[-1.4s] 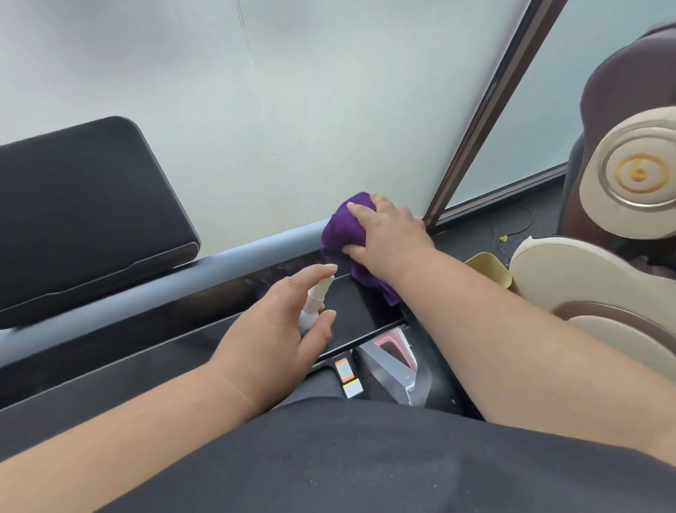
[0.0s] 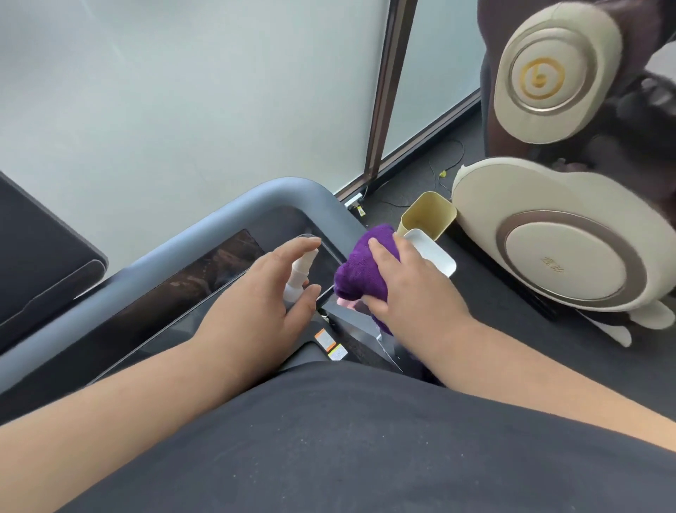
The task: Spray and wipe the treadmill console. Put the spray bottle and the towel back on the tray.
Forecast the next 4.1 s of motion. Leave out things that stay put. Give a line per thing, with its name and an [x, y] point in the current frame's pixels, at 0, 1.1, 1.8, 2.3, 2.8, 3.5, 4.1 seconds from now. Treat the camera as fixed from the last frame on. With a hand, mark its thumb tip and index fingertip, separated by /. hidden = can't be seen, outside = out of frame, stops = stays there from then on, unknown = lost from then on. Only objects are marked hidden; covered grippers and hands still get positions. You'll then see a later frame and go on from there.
small spray bottle: [294, 291] [193, 310] [83, 382] [48, 447] outside outside outside
purple towel: [367, 270] [250, 205] [202, 259] [219, 342] outside outside hidden
left hand: [316, 290]/[317, 244] [222, 307]/[208, 257] [124, 374]/[102, 322] [114, 434]/[79, 405] outside unknown
right hand: [362, 293]/[374, 236] [259, 230]/[249, 179] [215, 276]/[206, 231] [212, 349]/[227, 296] outside/[404, 508] unknown

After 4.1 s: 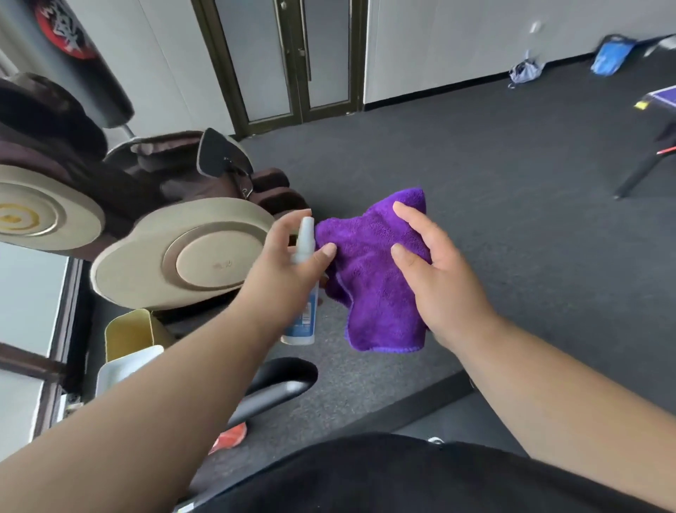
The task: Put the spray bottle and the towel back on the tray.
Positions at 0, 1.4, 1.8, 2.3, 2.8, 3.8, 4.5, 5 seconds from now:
small spray bottle: [302, 286] [299, 182] [249, 183] [211, 213] [120, 300] [98, 436] stops
purple towel: [375, 275] [317, 168] [256, 167] [205, 197] [116, 282] [114, 377] [84, 339] [90, 289]
left hand: [335, 245]/[316, 215] [304, 167]/[290, 151] [248, 170]/[230, 159] [202, 202]/[180, 199] [106, 289]/[82, 295] [94, 429]/[87, 431] [63, 352]/[79, 366] [90, 293]/[60, 311]
right hand: [391, 247]/[390, 206] [313, 175]/[305, 148] [254, 175]/[235, 157] [205, 207]/[181, 193] [117, 289]/[85, 289] [106, 382]/[85, 384] [72, 342]/[52, 341] [92, 281]/[67, 289]

